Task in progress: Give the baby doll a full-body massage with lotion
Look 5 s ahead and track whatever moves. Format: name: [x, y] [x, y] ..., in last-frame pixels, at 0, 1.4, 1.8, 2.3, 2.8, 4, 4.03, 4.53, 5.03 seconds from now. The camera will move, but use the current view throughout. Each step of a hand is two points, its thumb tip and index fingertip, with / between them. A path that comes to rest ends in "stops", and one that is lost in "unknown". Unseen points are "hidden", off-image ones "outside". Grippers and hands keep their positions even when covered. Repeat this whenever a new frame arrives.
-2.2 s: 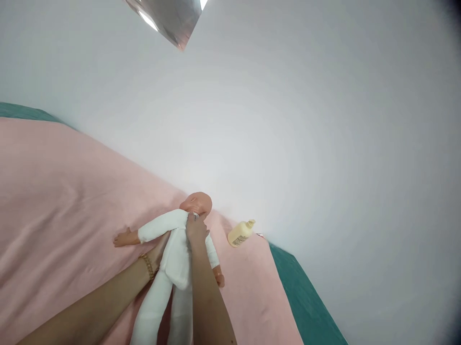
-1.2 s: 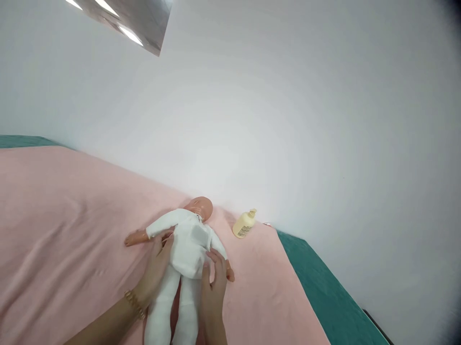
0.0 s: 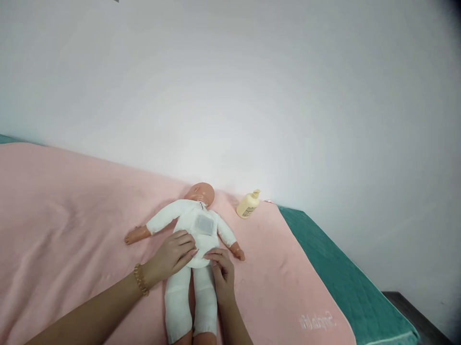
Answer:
left hand: [195, 249]/[192, 257] [190, 244]/[194, 251] [193, 245]/[197, 246] [202, 218]/[200, 225] [201, 225]/[204, 225] [197, 216]/[201, 216] [196, 216]/[201, 215] [197, 218]/[200, 212] [197, 218]/[200, 211]
right hand: [213, 261]/[204, 260] [205, 234]/[202, 250] [205, 235]/[199, 243] [212, 211]/[206, 224] [209, 214]/[203, 222] [207, 214]/[202, 211] [207, 214]/[202, 211] stops

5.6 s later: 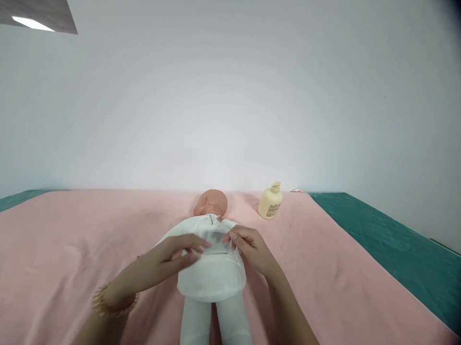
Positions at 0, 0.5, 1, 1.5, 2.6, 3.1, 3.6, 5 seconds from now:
left hand: [199, 252]/[210, 248] [191, 314]/[209, 295] [195, 313]/[210, 290] [200, 287]/[211, 283] [203, 272]/[211, 271] [204, 265]/[213, 262] [208, 262]/[215, 262] [209, 238]/[213, 231]
right hand: [230, 232]/[223, 242] [230, 278]/[226, 296] [227, 281]/[227, 296] [223, 271]/[214, 281] [225, 262]/[213, 272] [224, 254]/[214, 264] [221, 255]/[217, 269] [220, 230]/[213, 229]

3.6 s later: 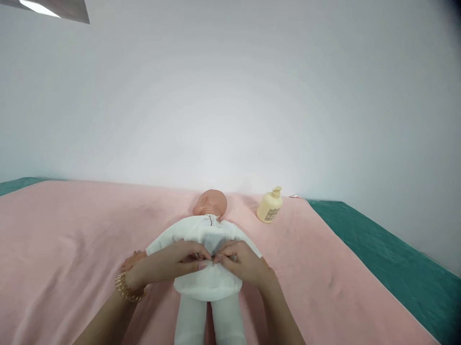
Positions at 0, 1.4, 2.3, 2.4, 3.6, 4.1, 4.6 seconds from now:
left hand: [207, 262]/[213, 263] [208, 238]/[212, 231] stops
right hand: [219, 256]/[214, 269] [220, 231]/[212, 230] [218, 232]/[213, 228] [218, 232]/[212, 229] [221, 297]/[211, 301] unknown

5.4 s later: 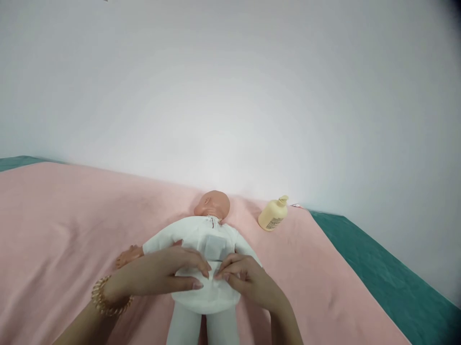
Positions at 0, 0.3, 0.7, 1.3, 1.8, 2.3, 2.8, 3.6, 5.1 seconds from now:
right hand: [223, 279]/[211, 284] [225, 266]/[213, 272] [223, 261]/[212, 268] [224, 240]/[216, 242] [222, 240]/[215, 236] [219, 240]/[211, 237] [218, 241]/[212, 232] [216, 243]/[212, 228] [222, 293]/[223, 313]

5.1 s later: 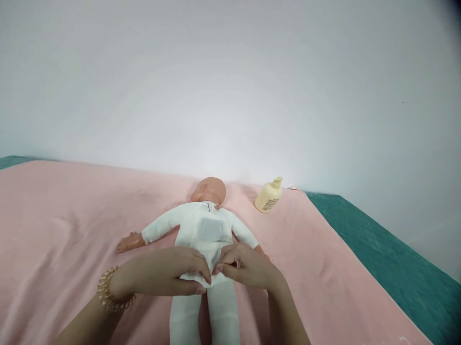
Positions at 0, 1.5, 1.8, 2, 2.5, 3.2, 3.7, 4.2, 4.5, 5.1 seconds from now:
left hand: [205, 289]/[216, 290] [204, 256]/[210, 260] unknown
right hand: [219, 267]/[220, 283] [219, 249]/[218, 263] [216, 244]/[215, 258] [215, 246]/[218, 263] [216, 230]/[211, 222] [213, 221]/[206, 225] [211, 218]/[206, 221] [213, 219]/[208, 213] stops

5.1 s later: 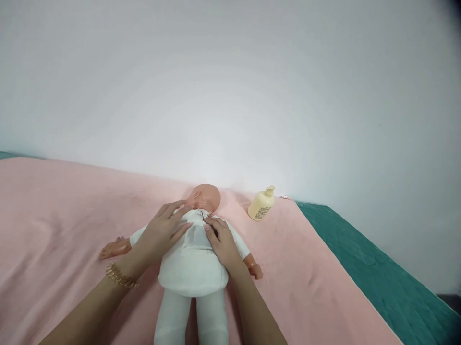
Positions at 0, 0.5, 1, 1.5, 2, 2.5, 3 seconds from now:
left hand: [189, 222]/[191, 212] [164, 216]/[149, 234] [184, 295]/[194, 291] [184, 289]/[199, 289] [182, 295]/[197, 285] [188, 281]/[199, 280] [198, 254]/[202, 264]
right hand: [206, 226]/[202, 220] [208, 225]/[204, 218] [215, 236]/[205, 242] [210, 287]/[199, 292] [208, 285]/[199, 291] [211, 274]/[199, 280] [211, 263]/[201, 266]

